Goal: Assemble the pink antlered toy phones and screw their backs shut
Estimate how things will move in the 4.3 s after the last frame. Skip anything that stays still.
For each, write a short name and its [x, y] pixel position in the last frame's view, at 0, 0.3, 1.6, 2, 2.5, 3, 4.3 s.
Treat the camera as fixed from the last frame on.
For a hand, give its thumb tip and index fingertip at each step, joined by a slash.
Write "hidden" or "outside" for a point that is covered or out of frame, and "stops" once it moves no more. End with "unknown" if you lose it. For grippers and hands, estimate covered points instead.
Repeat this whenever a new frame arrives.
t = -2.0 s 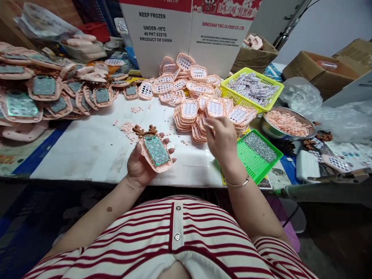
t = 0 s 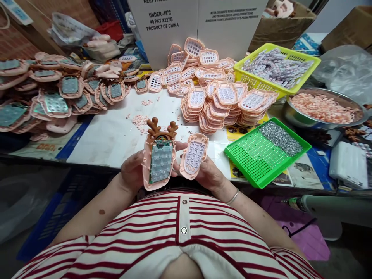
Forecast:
pink antlered phone shell with circuit board: [160, 161] [165, 164] [181, 155] [185, 161] [180, 154] [191, 150] [209, 174]
pink keypad phone cover: [192, 152] [194, 157] [187, 156] [194, 161] [183, 157] [191, 155] hidden
left hand: [143, 149]/[179, 145] [154, 156]/[184, 143] [188, 159]/[190, 140] [179, 155]/[192, 141] [183, 152]/[184, 146] [193, 152]/[192, 138] [216, 163]/[219, 161]

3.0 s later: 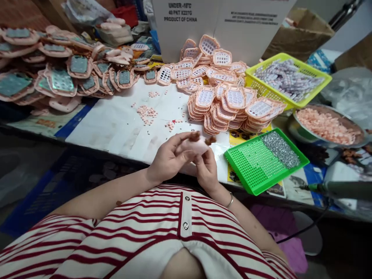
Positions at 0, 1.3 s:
pink antlered phone shell with circuit board: [193, 148] [207, 174]
left hand: [196, 150]/[196, 136] [215, 165]/[219, 163]
right hand: [197, 153]/[196, 144] outside/[300, 178]

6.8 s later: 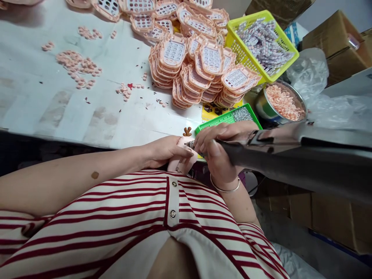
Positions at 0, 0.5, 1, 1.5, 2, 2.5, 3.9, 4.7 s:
pink antlered phone shell with circuit board: [183, 154] [181, 159] [187, 155] [185, 144] [181, 135] stops
grey electric screwdriver: [291, 155] [313, 196] [320, 177] [324, 167] [316, 185] [299, 173] [324, 165] hidden
left hand: [196, 157]/[195, 152] [193, 164]/[195, 158] [192, 162]/[195, 156] [190, 143]/[195, 137] [187, 133]/[189, 126] [189, 132]/[191, 126] [185, 134]/[189, 128] [188, 131]/[190, 125]
right hand: [205, 141]/[221, 135] [194, 159]/[205, 145] unknown

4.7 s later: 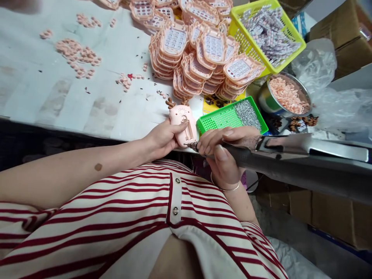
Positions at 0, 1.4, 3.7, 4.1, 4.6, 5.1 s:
pink antlered phone shell with circuit board: [183, 126] [159, 119] hidden hidden hidden hidden
pink antlered phone shell with circuit board: hidden hidden hidden [31, 12] [41, 7] [143, 104]
pink antlered phone shell with circuit board: hidden hidden [42, 0] [90, 43] [131, 79] [127, 82]
pink antlered phone shell with circuit board: hidden hidden outside [42, 70] [36, 77] [30, 84]
bunch of pink antlered phone shells: hidden hidden outside outside outside [39, 17]
left hand: [189, 122]/[192, 117] [144, 112]/[169, 108] outside [56, 27]/outside [81, 33]/outside [129, 85]/[151, 77]

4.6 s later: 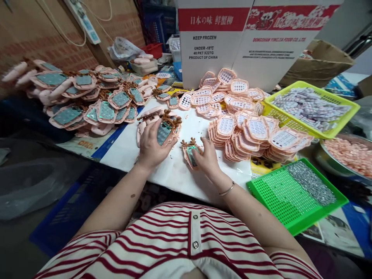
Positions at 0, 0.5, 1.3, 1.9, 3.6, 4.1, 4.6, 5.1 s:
pink antlered phone shell with circuit board: [165, 133] [208, 182] [196, 168] [196, 176] [210, 170] [212, 180] [211, 187] [218, 187]
pink keypad phone cover: hidden [263, 138] [258, 133] [229, 180] [223, 175] [223, 188] [223, 195] [228, 196]
bunch of pink antlered phone shells: [150, 124] [156, 131] stops
left hand: [176, 140]/[162, 118] [205, 175]/[210, 160] [189, 151]/[209, 158] [189, 153]/[210, 160] unknown
right hand: [192, 147]/[197, 139] [218, 178]/[216, 166] [267, 142]/[259, 142] [233, 202]/[233, 193] [208, 188]/[211, 162] [208, 195]/[203, 186] [207, 199]/[205, 179] [218, 194]/[211, 179]

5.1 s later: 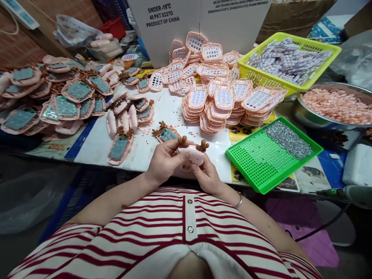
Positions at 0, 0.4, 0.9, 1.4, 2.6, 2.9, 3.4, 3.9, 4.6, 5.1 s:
pink antlered phone shell with circuit board: [191, 156] [196, 149] [195, 152] [192, 158] [188, 154] [186, 154] [166, 134] [178, 147] [183, 161] [179, 157]
pink keypad phone cover: [191, 160] [197, 153] [196, 156] [193, 160] [188, 157] [187, 157] [164, 139] [176, 151] hidden hidden
left hand: [193, 150]/[192, 141] [199, 148]/[199, 138] [200, 153]/[201, 143] [196, 159]/[199, 155] [184, 157]/[187, 146] [175, 156]/[179, 150] [167, 135]/[181, 127] [176, 149]/[184, 136] [194, 171]/[192, 161] [184, 158]/[183, 149]
right hand: [191, 163]/[188, 152] [196, 158]/[190, 147] [195, 161]/[189, 149] [196, 157]/[195, 153] [197, 155]/[197, 151] [197, 155]/[199, 151] [185, 152]/[195, 130] [183, 162]/[186, 143] [184, 158]/[182, 157] [186, 162]/[184, 148]

